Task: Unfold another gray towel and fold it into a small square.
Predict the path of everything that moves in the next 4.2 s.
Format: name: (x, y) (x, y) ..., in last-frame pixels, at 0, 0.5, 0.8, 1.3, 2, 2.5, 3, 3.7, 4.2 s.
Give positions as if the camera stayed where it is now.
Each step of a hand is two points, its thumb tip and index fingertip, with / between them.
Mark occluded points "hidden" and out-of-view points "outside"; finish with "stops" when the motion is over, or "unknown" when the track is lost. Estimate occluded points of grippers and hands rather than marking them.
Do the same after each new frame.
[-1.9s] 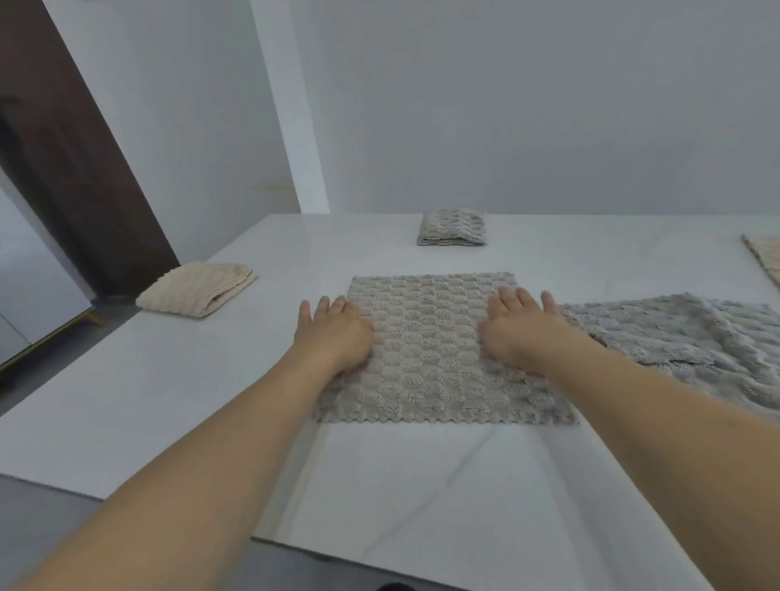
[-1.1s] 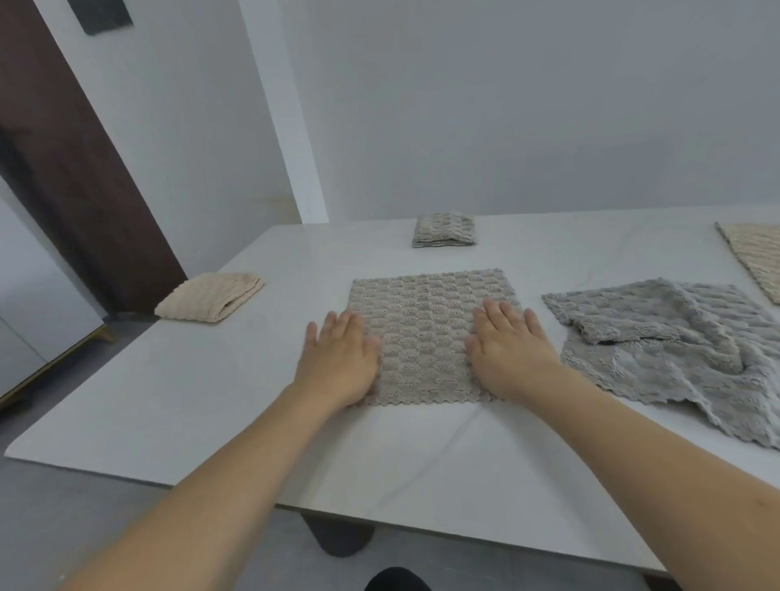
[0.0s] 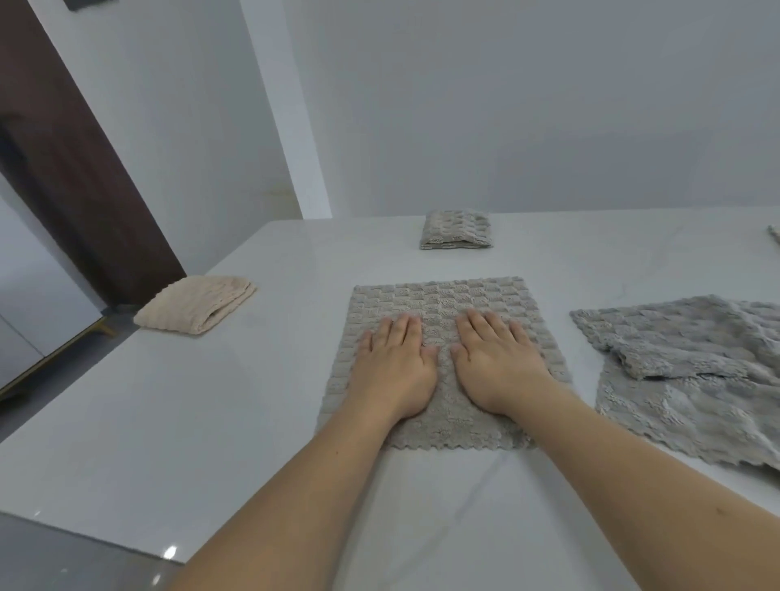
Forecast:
gray textured towel: (444, 356) (444, 356) (444, 356) (444, 356) (444, 356) (444, 356) (438, 347) (457, 390) (440, 371)
left hand: (428, 342)/(412, 310) (369, 332)/(355, 303) (431, 325)/(421, 299) (375, 330)/(366, 306) (429, 296)/(422, 274) (378, 300)/(370, 280) (388, 441)/(397, 417) (381, 355)/(383, 378) (381, 323)/(389, 326)
right hand: (457, 339)/(461, 307) (500, 329)/(505, 299) (458, 321)/(459, 295) (499, 323)/(503, 295) (462, 293)/(462, 272) (497, 296)/(500, 274) (455, 430)/(475, 404) (539, 363)/(536, 377) (480, 313)/(485, 316)

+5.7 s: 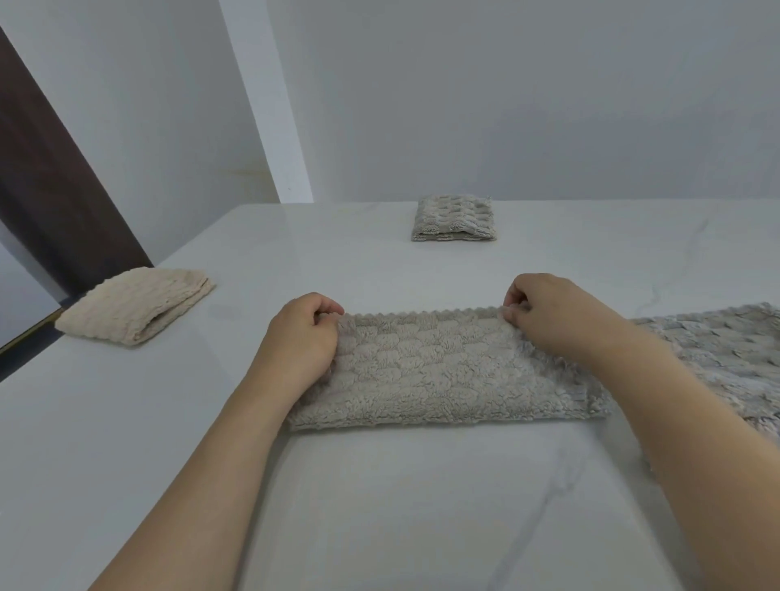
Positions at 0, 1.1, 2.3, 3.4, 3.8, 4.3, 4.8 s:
gray textured towel: (433, 369) (443, 371) (443, 371) (443, 371) (443, 371) (429, 373) (408, 371)
left hand: (327, 311)/(344, 311) (424, 355)/(419, 313) (426, 346)/(414, 309) (425, 349)/(415, 311) (354, 338)/(347, 319) (387, 320)/(373, 318) (356, 328)/(360, 338)
right hand: (506, 304)/(509, 309) (461, 320)/(462, 290) (465, 349)/(461, 310) (476, 345)/(474, 307) (513, 329)/(513, 302) (465, 299)/(466, 296) (420, 331)/(434, 317)

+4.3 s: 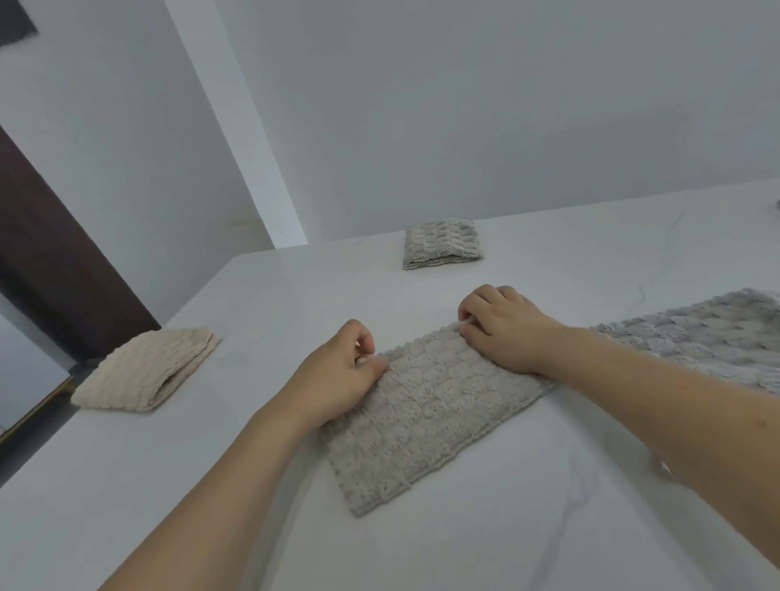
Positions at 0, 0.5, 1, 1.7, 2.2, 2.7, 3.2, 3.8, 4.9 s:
gray textured towel: (433, 402) (412, 403) (441, 399) (424, 444) (417, 387) (418, 380) (419, 380) (417, 367) (401, 363)
left hand: (387, 355)/(373, 355) (358, 367)/(363, 376) (339, 489)/(388, 445) (362, 508)/(350, 504) (389, 326)/(384, 342) (402, 323)/(386, 333) (374, 366)/(374, 367) (381, 360)/(376, 354) (360, 351)/(343, 362)
right hand: (459, 323)/(460, 319) (419, 361)/(432, 345) (452, 448)/(441, 442) (485, 467)/(492, 483) (454, 321)/(456, 336) (419, 312)/(437, 329) (406, 326)/(450, 342) (411, 309)/(442, 315) (411, 304)/(447, 331)

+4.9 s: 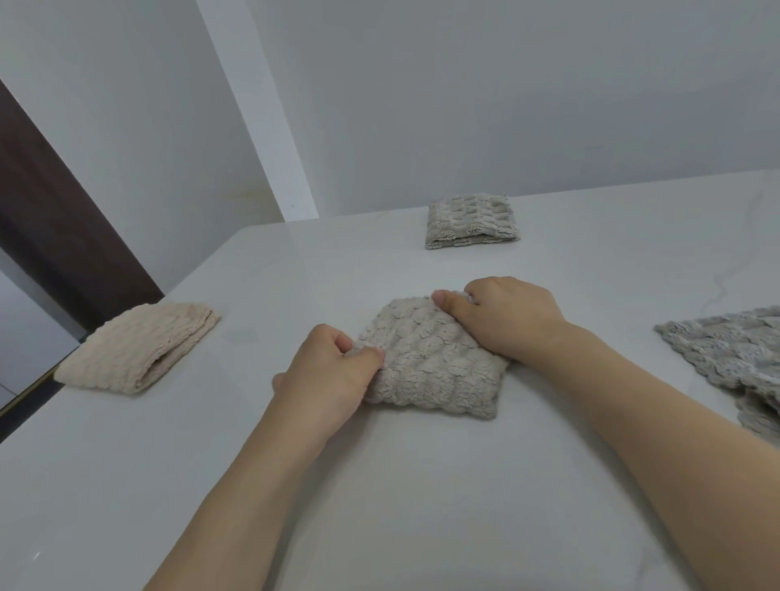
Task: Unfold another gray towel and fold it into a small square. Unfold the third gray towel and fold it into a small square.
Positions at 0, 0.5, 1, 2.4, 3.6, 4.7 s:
gray textured towel: (429, 357) (400, 376) (417, 344) (399, 333) (426, 476) (278, 558)
left hand: (378, 339)/(357, 351) (334, 351)/(315, 327) (476, 401)/(417, 363) (437, 368)/(416, 340) (354, 532)/(321, 537) (419, 451)/(388, 432)
right hand: (439, 286)/(479, 319) (412, 308)/(474, 336) (425, 300)/(445, 292) (427, 294)/(446, 294) (460, 392)/(454, 414) (584, 372)/(563, 364)

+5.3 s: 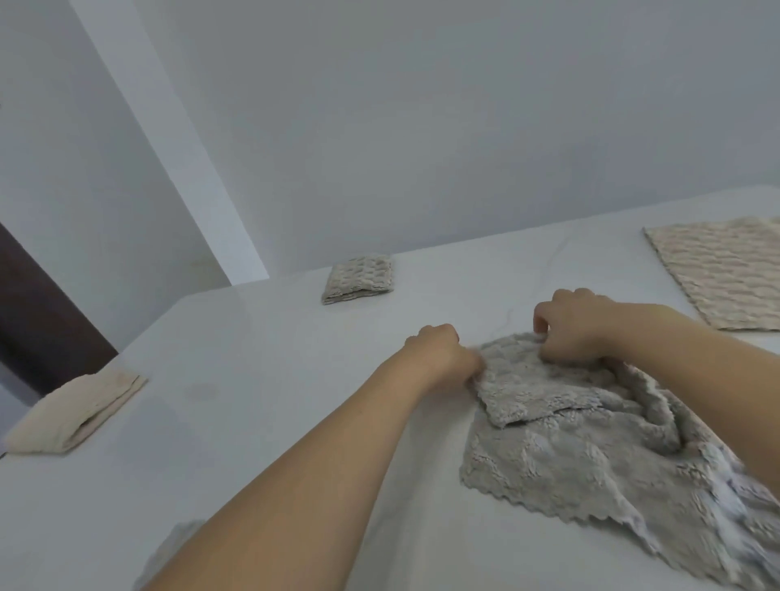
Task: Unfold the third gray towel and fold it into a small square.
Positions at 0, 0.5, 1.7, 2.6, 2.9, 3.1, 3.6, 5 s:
gray textured towel: (609, 439) (529, 418) (476, 405) stops
left hand: (476, 357)/(458, 347) (368, 294)/(374, 277) (424, 330)/(411, 310) (434, 337)/(418, 313) (398, 343)/(379, 324) (442, 349)/(416, 317) (406, 373)/(387, 346) (431, 317)/(416, 295)
right hand: (546, 346)/(537, 335) (501, 297)/(531, 297) (460, 322)/(456, 299) (489, 320)/(484, 296) (525, 317)/(524, 291) (487, 323)/(485, 290) (520, 354)/(517, 322) (466, 321)/(460, 298)

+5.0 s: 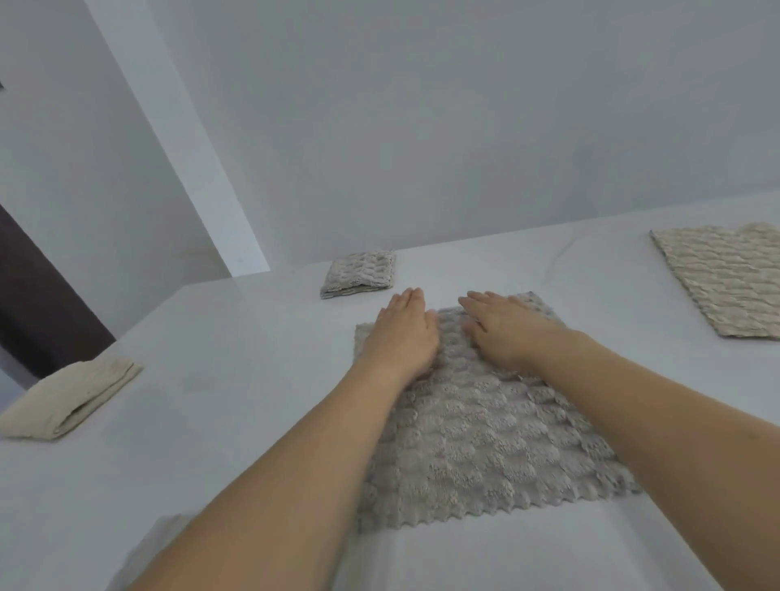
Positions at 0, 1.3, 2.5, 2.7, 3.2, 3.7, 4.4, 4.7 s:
gray textured towel: (469, 408) (469, 408) (469, 408) (468, 406) (481, 393) (466, 350) (459, 362) (453, 361)
left hand: (430, 313)/(417, 291) (426, 364)/(408, 334) (446, 504)/(437, 462) (428, 488)/(429, 482) (395, 400)/(391, 417) (402, 308)/(396, 320) (377, 325)/(375, 328) (372, 322)/(374, 326)
right hand: (466, 319)/(460, 295) (490, 351)/(488, 320) (553, 446)/(538, 402) (545, 491)/(526, 445) (591, 369)/(591, 376) (547, 291)/(550, 304) (522, 299)/(525, 304) (512, 294)/(522, 296)

